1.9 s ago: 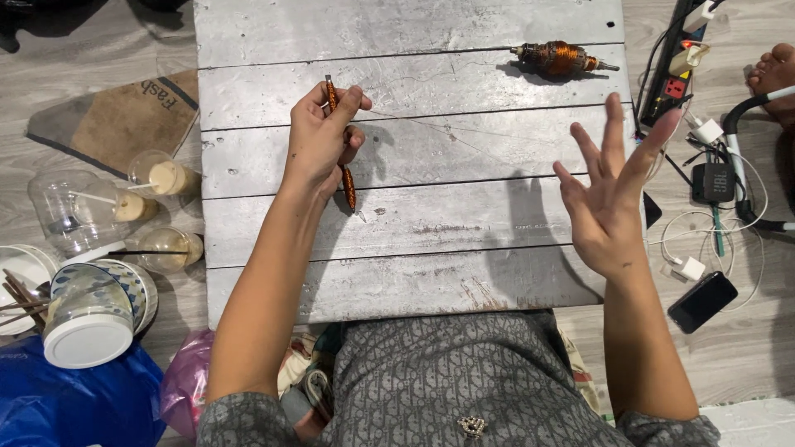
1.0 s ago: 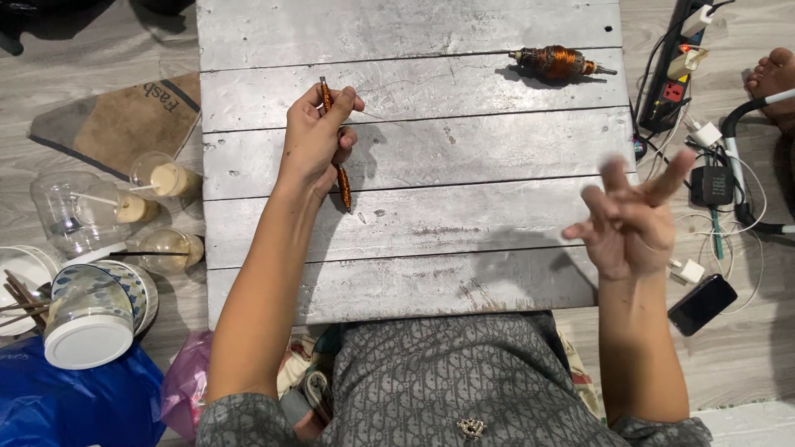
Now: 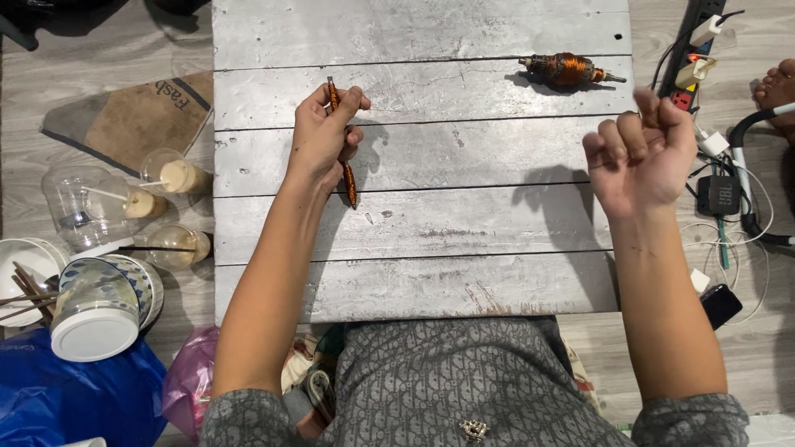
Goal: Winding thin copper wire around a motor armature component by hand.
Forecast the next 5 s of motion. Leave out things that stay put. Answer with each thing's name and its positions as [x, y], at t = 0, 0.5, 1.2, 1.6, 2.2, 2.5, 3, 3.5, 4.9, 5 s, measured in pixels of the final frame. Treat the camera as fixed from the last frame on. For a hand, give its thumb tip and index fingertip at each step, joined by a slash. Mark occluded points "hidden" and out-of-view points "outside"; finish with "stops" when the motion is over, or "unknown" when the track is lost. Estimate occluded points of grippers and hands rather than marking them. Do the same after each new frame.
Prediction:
thin rod wrapped in copper wire: [343, 143] [342, 142] [341, 140] [343, 142] [342, 142] [346, 143] [351, 145] [355, 149] [378, 143] [384, 148]
thin copper wire strand: [416, 113] [418, 114] [420, 113] [420, 115] [426, 119] [419, 119] [424, 121] [426, 129] hidden hidden
left hand: [358, 86]/[356, 101] [358, 85]/[355, 101] [359, 85]/[355, 99] [360, 85]/[357, 100] [359, 84]/[358, 100] [365, 86]/[362, 101] [376, 93]/[370, 105] [385, 101]/[382, 111] [410, 136]/[394, 147] [418, 143]/[398, 153]
right hand: [666, 107]/[642, 112] [674, 109]/[626, 112] [658, 122]/[638, 67] [665, 107]/[634, 138] [659, 125]/[643, 96] [632, 137]/[661, 66] [598, 166]/[658, 90] [610, 144]/[688, 84] [568, 170]/[560, 140] [499, 161]/[491, 140]

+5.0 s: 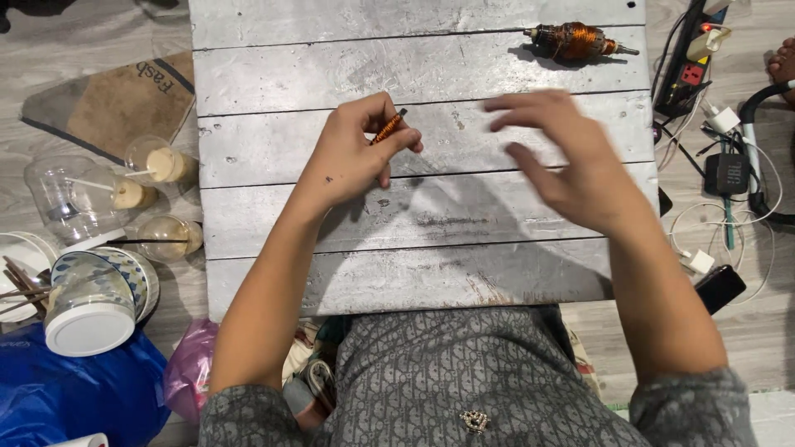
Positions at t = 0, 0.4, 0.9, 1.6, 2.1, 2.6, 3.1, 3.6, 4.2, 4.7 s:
thin rod wrapped in copper wire: [379, 137] [378, 139] [381, 139] [372, 136] [374, 138] [389, 154] [389, 149] [389, 150] [402, 157] [403, 159]
thin copper wire strand: hidden [429, 172] [426, 173] [428, 152] [427, 142] [447, 167] [455, 157] [454, 162] [454, 161] [449, 167]
left hand: [414, 131]/[393, 142] [413, 135]/[392, 145] [415, 133]/[393, 143] [410, 130]/[403, 128] [398, 115]/[400, 133] [440, 173]/[438, 166] [436, 153]/[431, 161] [434, 153]/[429, 163] [443, 162]/[436, 171] [443, 160]/[439, 170]
right hand: [501, 150]/[492, 128] [436, 157]/[437, 141] [426, 198]/[436, 155] [447, 169]/[439, 157] [456, 158]/[449, 150] [457, 169]/[458, 144] [455, 201]/[471, 167] [460, 171]/[462, 158] [465, 162]/[466, 154] [456, 178]/[455, 167]

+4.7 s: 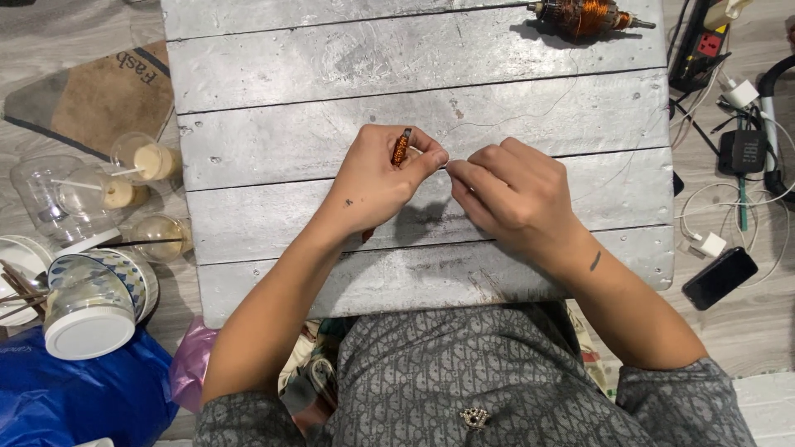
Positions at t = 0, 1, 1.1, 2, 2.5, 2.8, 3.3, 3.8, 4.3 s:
thin rod wrapped in copper wire: [397, 155] [397, 155] [391, 152] [356, 136] [331, 135] [330, 134] [337, 133] [346, 125] [354, 127]
thin copper wire strand: [447, 164] [454, 164] [453, 153] [482, 136] [516, 121] [512, 135] [490, 145] [489, 125] [474, 142]
left hand: [440, 156]/[437, 166] [442, 164]/[438, 169] [436, 156]/[433, 164] [400, 125]/[405, 134] [380, 110]/[379, 115] [378, 110]/[378, 119] [383, 115]/[385, 121] [390, 119]/[394, 128] [396, 127]/[397, 137]
right hand: [455, 176]/[453, 167] [464, 156]/[472, 150] [469, 154]/[476, 150] [565, 152]/[561, 142] [664, 139]/[657, 144] [668, 153]/[665, 151] [599, 208]/[614, 204] [712, 156]/[732, 135] [779, 137]/[713, 170]

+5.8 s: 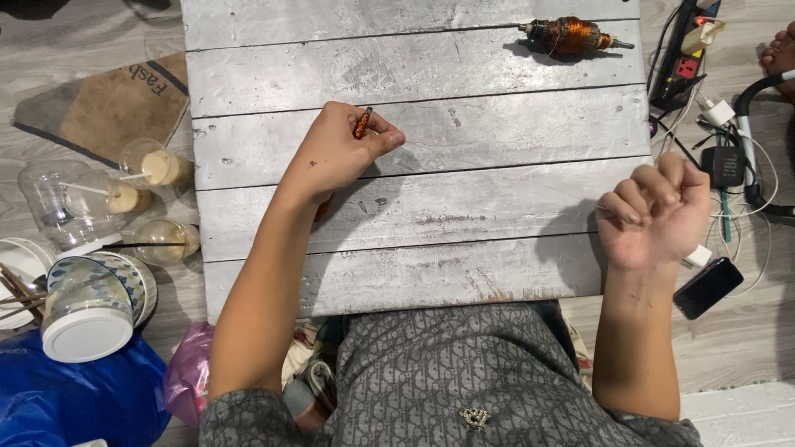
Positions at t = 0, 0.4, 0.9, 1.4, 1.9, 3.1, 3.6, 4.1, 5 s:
thin rod wrapped in copper wire: [358, 132] [348, 127] [337, 124] [372, 144] [363, 134] [371, 153] [369, 148] [375, 143] [381, 155]
thin copper wire strand: [460, 148] [461, 144] [477, 150] [419, 153] [398, 137] [533, 130] [517, 132] [529, 133] [545, 119]
left hand: [402, 140]/[394, 146] [391, 133]/[386, 140] [377, 128]/[376, 135] [406, 150]/[405, 146] [377, 145]/[369, 132] [399, 152]/[390, 165] [398, 141]/[386, 155] [408, 138]/[399, 142] [403, 157]/[392, 151]
right hand: [686, 162]/[678, 187] [676, 167]/[652, 172] [598, 183]/[594, 177] [424, 158]/[412, 121] [419, 143]/[426, 145] [412, 192]/[413, 178] unknown

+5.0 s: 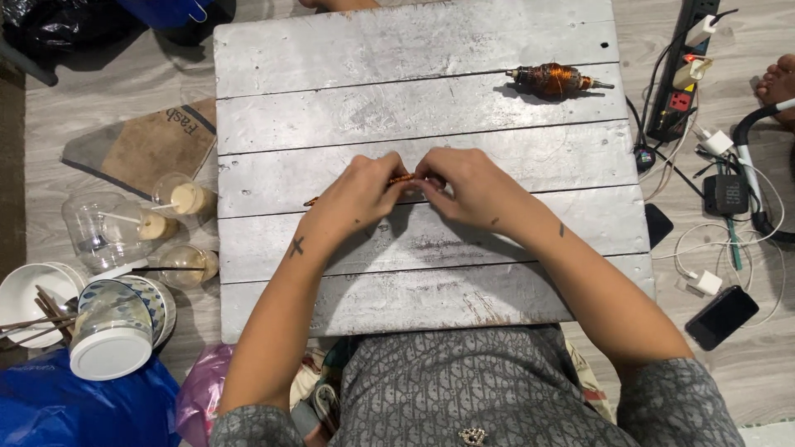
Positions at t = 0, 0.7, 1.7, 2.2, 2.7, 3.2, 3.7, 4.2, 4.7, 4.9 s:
thin rod wrapped in copper wire: [388, 183] [394, 179] [394, 203] [396, 206] [392, 205] [393, 204] [396, 203] [397, 207] [393, 186] [393, 202]
thin copper wire strand: [534, 149] hidden hidden [411, 195] [409, 195] [409, 191] hidden hidden hidden hidden
left hand: [408, 185]/[398, 179] [404, 183]/[408, 182] [404, 212]/[406, 209] [403, 215]/[404, 215] [402, 215]/[402, 214] [399, 214]/[400, 216] [405, 214]/[404, 215] [404, 218]/[405, 220] [411, 195]/[411, 202] [406, 212]/[404, 214]

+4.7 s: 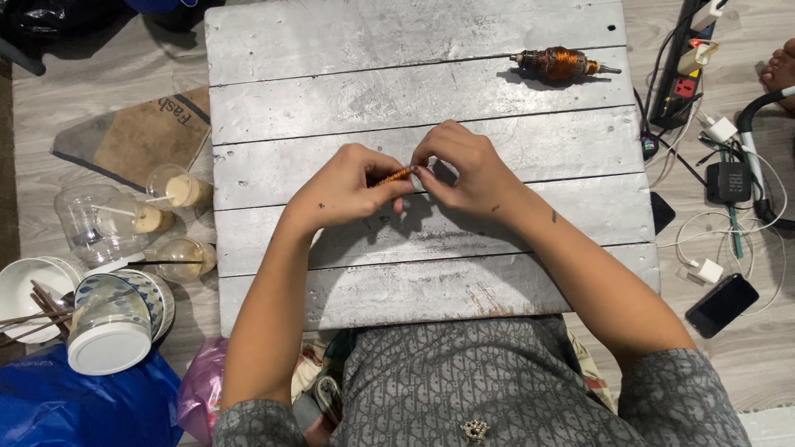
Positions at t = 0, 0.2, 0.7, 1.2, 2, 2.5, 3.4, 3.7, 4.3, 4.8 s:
thin rod wrapped in copper wire: [390, 179] [390, 196] [379, 158] [367, 157] [371, 158] [367, 177] [373, 193] [369, 201] [362, 216] [362, 215]
thin copper wire strand: hidden hidden [418, 142] [415, 127] [427, 135] [417, 149] [444, 127] [457, 130] [450, 145] [453, 151]
left hand: [409, 188]/[409, 195] [404, 205]/[402, 208] [399, 152]/[399, 166] [393, 133]/[389, 158] [403, 137]/[410, 155] [397, 125]/[401, 153] [408, 138]/[405, 168] [417, 145]/[413, 173] [409, 131]/[403, 165] [405, 131]/[399, 159]
right hand: [418, 173]/[420, 165] [416, 181]/[420, 171] [424, 164]/[419, 125] [442, 141]/[435, 117] [440, 138]/[436, 131] [429, 163]/[419, 149] [504, 89]/[487, 72] [525, 81]/[509, 80] [541, 158]/[543, 177] [559, 136]/[542, 136]

